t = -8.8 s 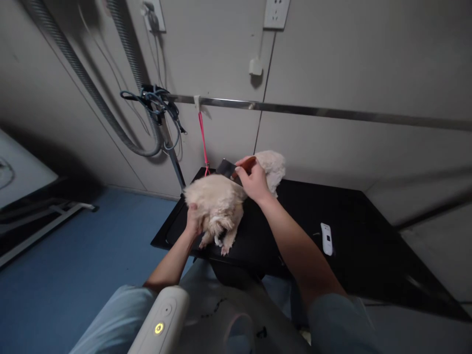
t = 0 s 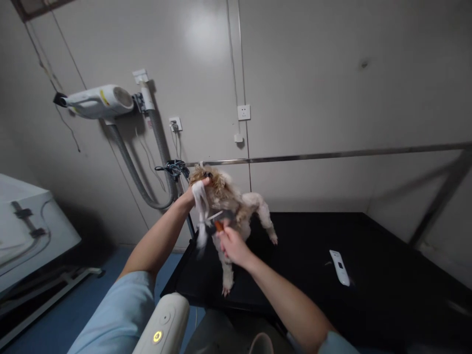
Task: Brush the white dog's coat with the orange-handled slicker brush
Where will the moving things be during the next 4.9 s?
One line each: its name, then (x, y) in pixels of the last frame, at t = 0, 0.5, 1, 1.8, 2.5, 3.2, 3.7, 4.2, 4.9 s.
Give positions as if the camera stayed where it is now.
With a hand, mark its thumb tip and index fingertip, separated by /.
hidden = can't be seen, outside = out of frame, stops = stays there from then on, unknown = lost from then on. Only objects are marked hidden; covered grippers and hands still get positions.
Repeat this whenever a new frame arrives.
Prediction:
orange-handled slicker brush: (218, 222) (232, 212) (223, 229) (241, 202) (239, 212) (238, 219) (219, 236) (230, 213) (228, 219)
small white dog: (230, 209) (236, 208) (236, 214) (240, 208) (244, 205) (240, 217) (234, 216) (231, 217) (229, 220)
white cloth strip: (201, 199) (211, 174) (224, 185) (230, 175) (234, 186) (225, 185) (216, 184) stops
left hand: (211, 175)/(216, 182) (220, 154)/(231, 176) (244, 172)/(232, 181) (247, 155)/(237, 170) (252, 170)/(240, 183) (246, 169)/(235, 180) (233, 161)/(227, 173) (235, 160)/(226, 175) (237, 163)/(227, 178)
right hand: (217, 229)/(220, 236) (225, 223)/(229, 231) (223, 222)/(222, 232) (233, 213)/(233, 222) (231, 223)/(231, 233) (233, 226)/(230, 234) (218, 232)/(219, 242) (216, 228)/(219, 233) (215, 235)/(217, 238)

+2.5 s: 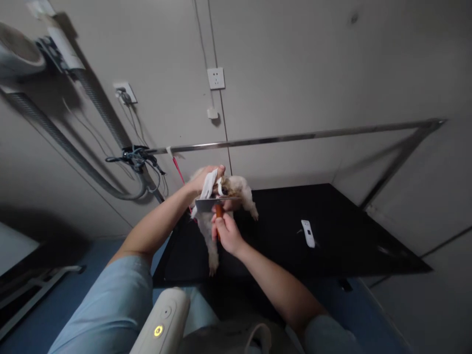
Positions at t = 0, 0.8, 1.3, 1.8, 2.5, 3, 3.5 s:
orange-handled slicker brush: (218, 208) (218, 216) (199, 237) (207, 213) (206, 220) (195, 247) (198, 219)
small white dog: (221, 205) (218, 220) (212, 216) (207, 224) (205, 230) (205, 225) (205, 218)
white cloth strip: (209, 184) (196, 187) (186, 184) (183, 187) (182, 192) (183, 190) (168, 188)
left hand: (228, 164)/(215, 179) (219, 169)/(208, 178) (204, 154)/(199, 170) (205, 158)/(197, 176) (206, 165)/(198, 180) (205, 161)/(196, 177) (181, 153)/(180, 170)
right hand: (210, 223)/(211, 232) (213, 224)/(210, 233) (197, 233)/(199, 243) (194, 232)/(197, 236) (193, 239)/(195, 242) (190, 243)/(192, 250) (190, 238)/(193, 244)

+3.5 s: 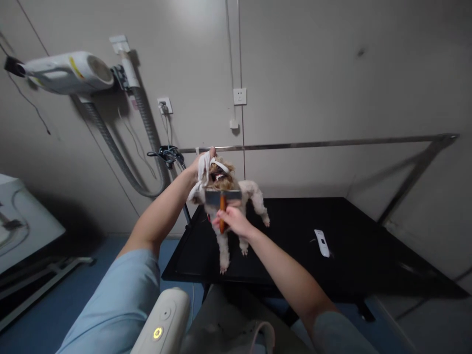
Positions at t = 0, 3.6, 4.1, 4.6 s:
orange-handled slicker brush: (223, 203) (208, 197) (214, 223) (205, 201)
white cloth strip: (204, 171) (179, 172) (187, 169) (195, 164)
left hand: (218, 144)/(214, 158) (188, 142)/(191, 155) unknown
right hand: (215, 219)/(218, 223) (207, 221)/(203, 220) (211, 232)/(201, 231) (208, 229)/(198, 225)

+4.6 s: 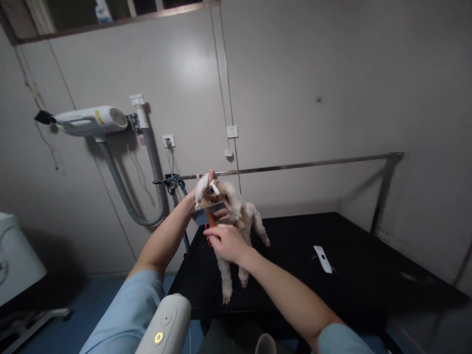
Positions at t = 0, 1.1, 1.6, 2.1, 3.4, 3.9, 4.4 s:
orange-handled slicker brush: (210, 217) (236, 234) (224, 259) (238, 254) (246, 231) (251, 208) (246, 236)
small white dog: (231, 218) hidden (234, 224) hidden (247, 225) stops
white cloth strip: (201, 187) hidden (205, 180) hidden (230, 180) (232, 181) (230, 185)
right hand: (213, 242)/(204, 239) (226, 254)/(223, 252) (220, 265)/(215, 263) (227, 265)/(221, 259) (240, 239)/(233, 235) (242, 232)/(235, 227) (242, 238)/(235, 236)

